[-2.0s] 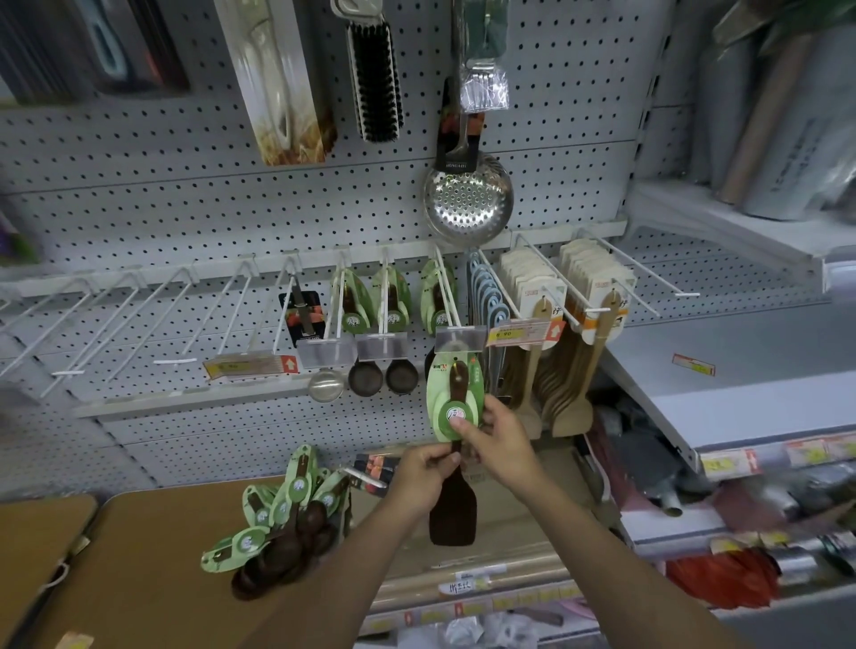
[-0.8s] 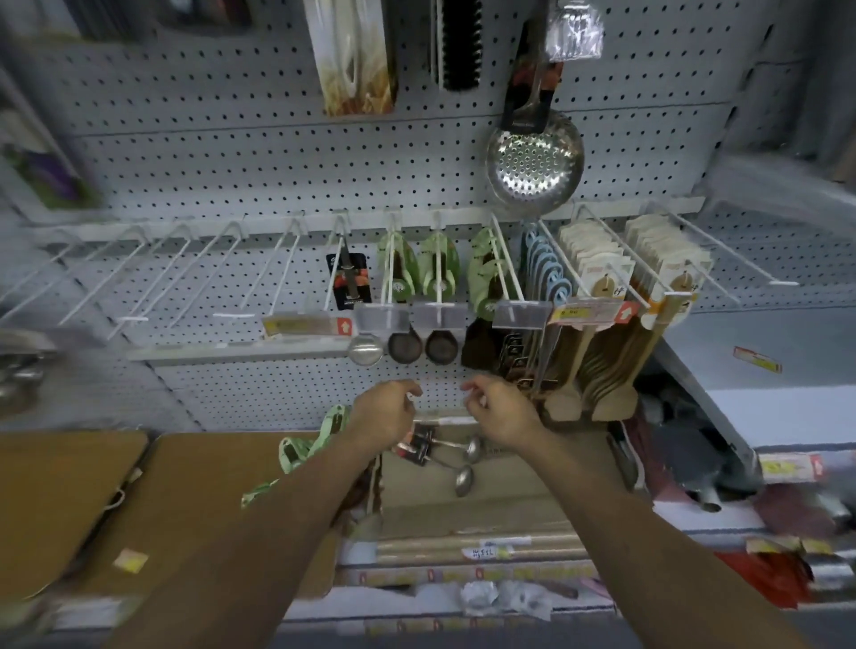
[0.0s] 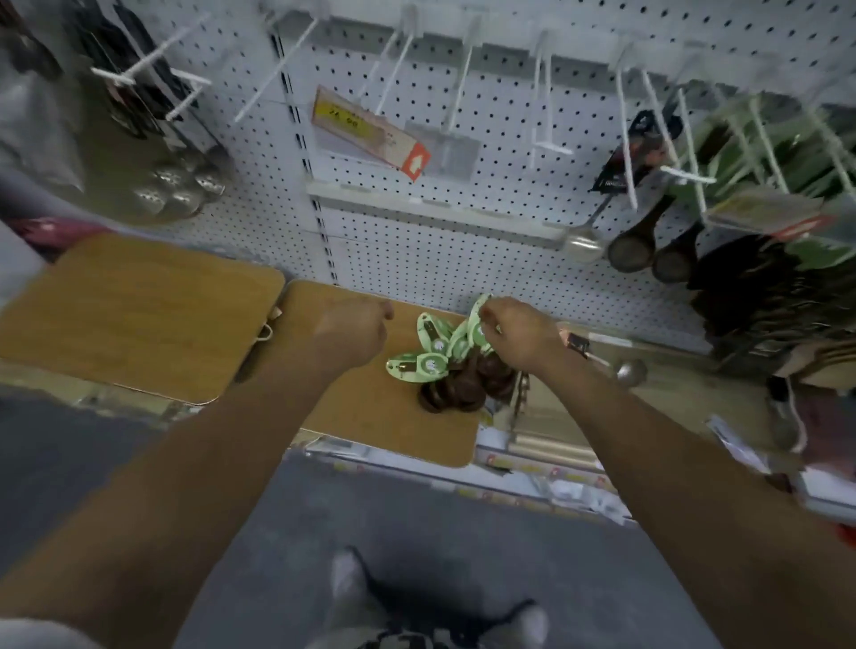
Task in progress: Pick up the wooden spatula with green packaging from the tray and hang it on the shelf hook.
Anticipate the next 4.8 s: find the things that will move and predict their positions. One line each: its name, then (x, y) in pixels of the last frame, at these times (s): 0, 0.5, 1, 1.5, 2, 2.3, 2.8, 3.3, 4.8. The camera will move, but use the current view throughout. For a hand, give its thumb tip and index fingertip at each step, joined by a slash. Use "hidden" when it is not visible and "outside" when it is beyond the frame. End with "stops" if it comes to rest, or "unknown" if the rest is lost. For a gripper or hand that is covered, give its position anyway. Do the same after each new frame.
wooden ladle with green card: (471, 353) (471, 353) (476, 355) (418, 325) (386, 355) (387, 341) (453, 353) (654, 389) (676, 365)
wooden ladle with green card: hidden hidden hidden (455, 365) (447, 367) (460, 345) (517, 367) (694, 397) (712, 361)
left hand: (378, 316)/(389, 310) (420, 363)/(429, 356) (481, 351)/(472, 354) (419, 329)/(416, 329) (388, 359)/(384, 358) (391, 348)/(384, 343) (454, 363)/(451, 354) (653, 397)/(654, 381) (664, 372)/(677, 353)
right hand: (483, 323)/(482, 315) (500, 368)/(500, 369) (496, 353)/(496, 357) (463, 353)/(460, 351) (454, 362)/(449, 352) (454, 341)/(456, 333) (513, 366)/(521, 338) (713, 407)/(717, 379) (736, 358)/(744, 340)

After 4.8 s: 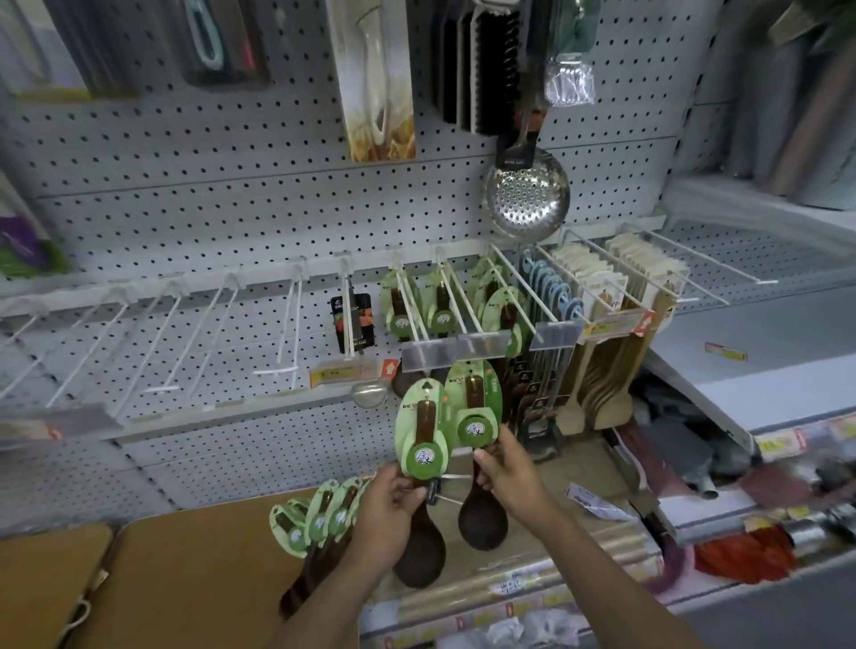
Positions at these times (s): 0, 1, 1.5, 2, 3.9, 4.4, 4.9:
wooden ladle with green card: (423, 482) (436, 473) (437, 473) (432, 456) (404, 343) stops
wooden ladle with green card: (477, 455) (483, 462) (486, 462) (491, 449) (449, 349) stops
left hand: (423, 490)/(424, 470) (438, 472)/(433, 458) (441, 475)/(436, 458) (437, 456)/(424, 434) (374, 413)/(379, 409) (226, 534)/(240, 522) (293, 553)/(298, 553)
right hand: (478, 450)/(475, 433) (486, 458)/(480, 439) (487, 457)/(481, 434) (489, 445)/(488, 434) (444, 405)/(436, 403) (312, 502)/(312, 499) (334, 551)/(341, 563)

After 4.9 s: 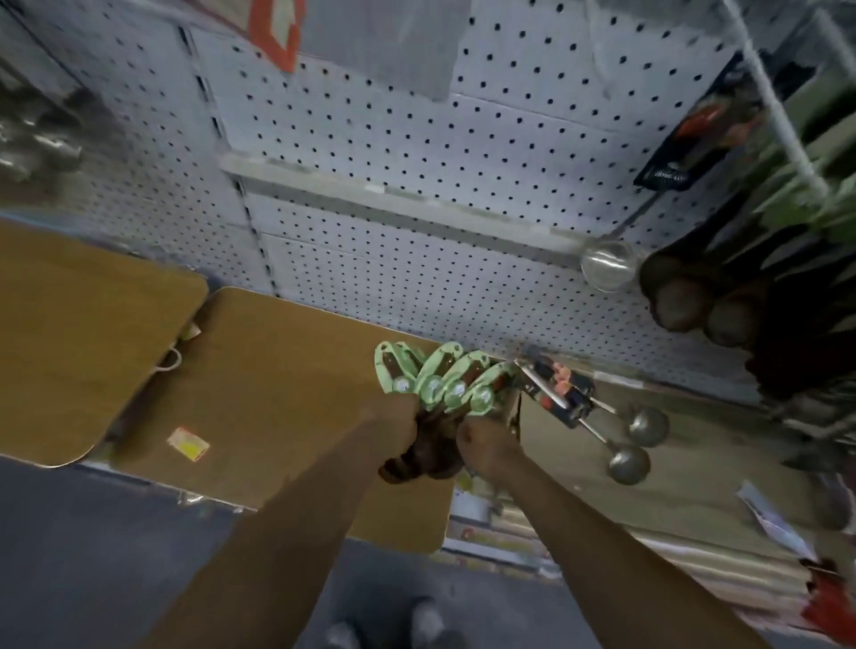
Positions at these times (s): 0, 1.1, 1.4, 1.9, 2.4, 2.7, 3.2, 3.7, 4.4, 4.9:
wooden ladle with green card: (421, 408) (366, 383) (358, 405) (616, 493) (837, 486) (784, 466) (803, 439) (763, 296) (774, 217) (774, 217)
wooden ladle with green card: (451, 415) (428, 383) (453, 392) (723, 494) outside outside outside (825, 320) (834, 234) (834, 234)
left hand: (411, 414)/(413, 414) (363, 390)/(364, 392) (355, 413)/(359, 417) (598, 501)/(608, 522) (846, 503)/(853, 493) (794, 479)/(802, 467) (820, 451)/(827, 444) (771, 309)/(785, 318) (697, 360)/(697, 344) (412, 419)/(418, 400)
right hand: (457, 433)/(461, 449) (419, 391)/(424, 381) (447, 407)/(444, 405) (720, 515)/(717, 522) outside outside outside (855, 343)/(824, 346) (814, 405)/(780, 386) (537, 422)/(516, 403)

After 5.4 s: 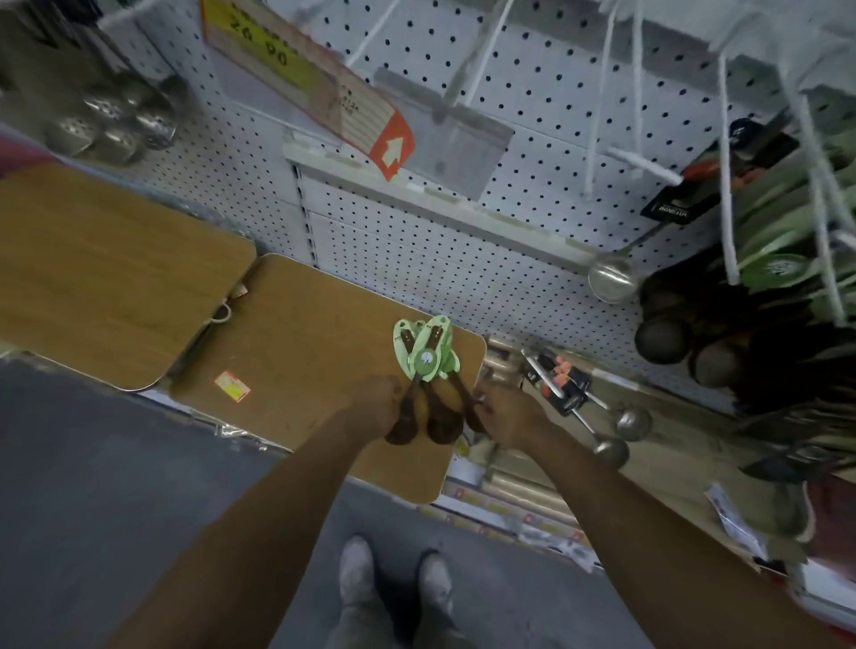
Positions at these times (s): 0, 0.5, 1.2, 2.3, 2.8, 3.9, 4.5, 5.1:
wooden ladle with green card: (409, 383) (409, 385) (373, 386) (782, 501) (773, 475) (820, 300) stops
wooden ladle with green card: (431, 380) (433, 383) (467, 385) outside (853, 502) outside stops
left hand: (394, 396)/(395, 387) (418, 385)/(417, 392) (373, 402)/(377, 415) (736, 485)/(752, 494) (716, 453)/(748, 469) (688, 363)/(686, 350) (481, 390)/(485, 376) (380, 417)/(388, 405)
right hand: (479, 405)/(475, 404) (431, 394)/(434, 389) (464, 400)/(461, 398) (844, 529)/(835, 500) (812, 496)/(806, 470) (796, 415)/(779, 394) (601, 414)/(581, 396) (475, 405)/(481, 405)

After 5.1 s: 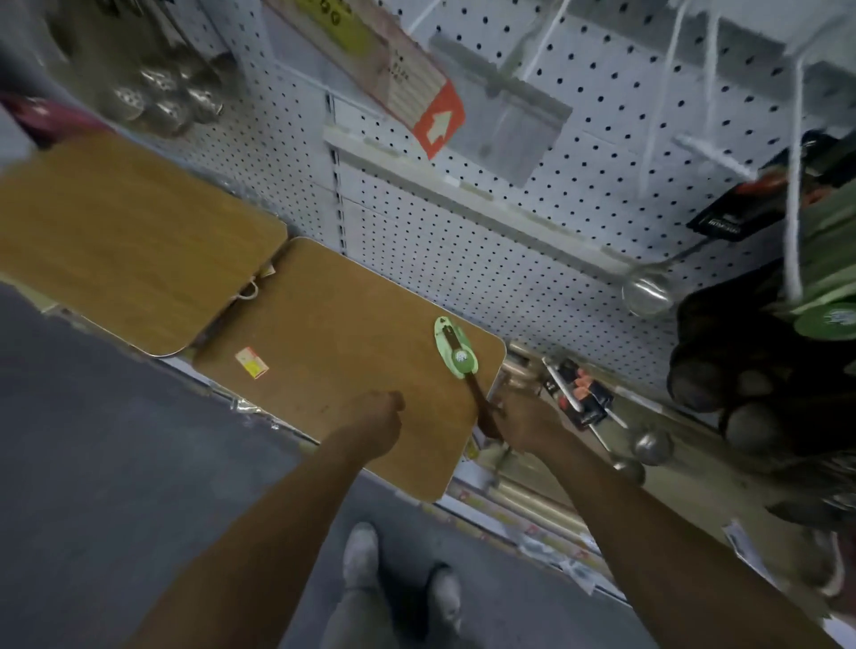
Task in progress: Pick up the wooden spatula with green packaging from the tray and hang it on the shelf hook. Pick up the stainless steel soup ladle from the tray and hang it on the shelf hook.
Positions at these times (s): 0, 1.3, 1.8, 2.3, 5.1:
wooden ladle with green card: (469, 376) (619, 446) (803, 529) (752, 478) (803, 342)
left hand: (392, 409)/(401, 399) (660, 467)/(648, 449) outside (826, 508)/(842, 496) unknown
right hand: (490, 409)/(495, 409) (633, 506)/(622, 491) (799, 585)/(793, 576) (747, 520)/(739, 515) unknown

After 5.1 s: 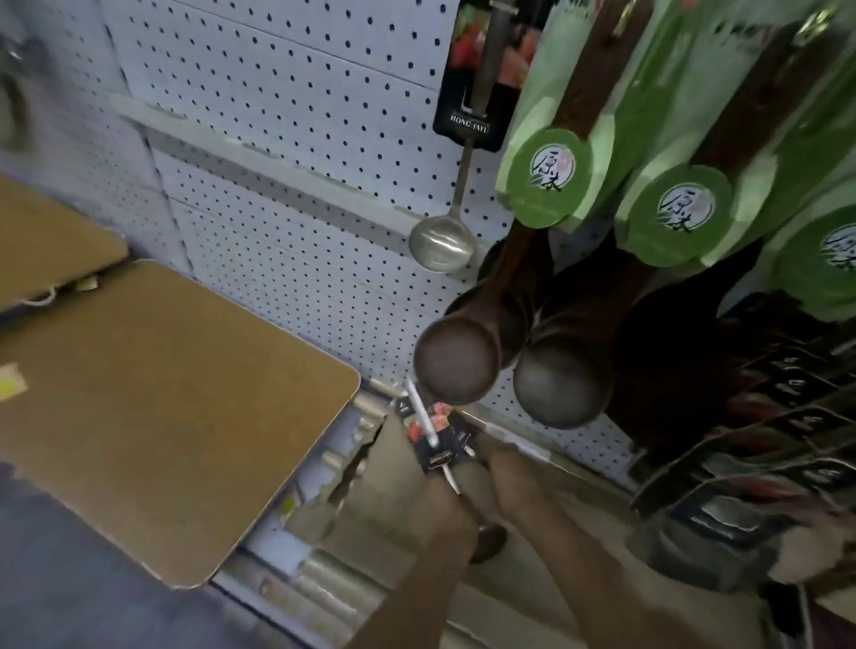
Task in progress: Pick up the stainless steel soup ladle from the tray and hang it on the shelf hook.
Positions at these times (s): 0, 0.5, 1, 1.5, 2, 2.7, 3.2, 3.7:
steel soup ladle with black card: hidden (264, 502) (65, 412) outside (58, 359) (232, 386) (225, 376) (292, 300)
steel soup ladle with black card: hidden (396, 547) (166, 626) hidden (145, 60) hidden hidden hidden

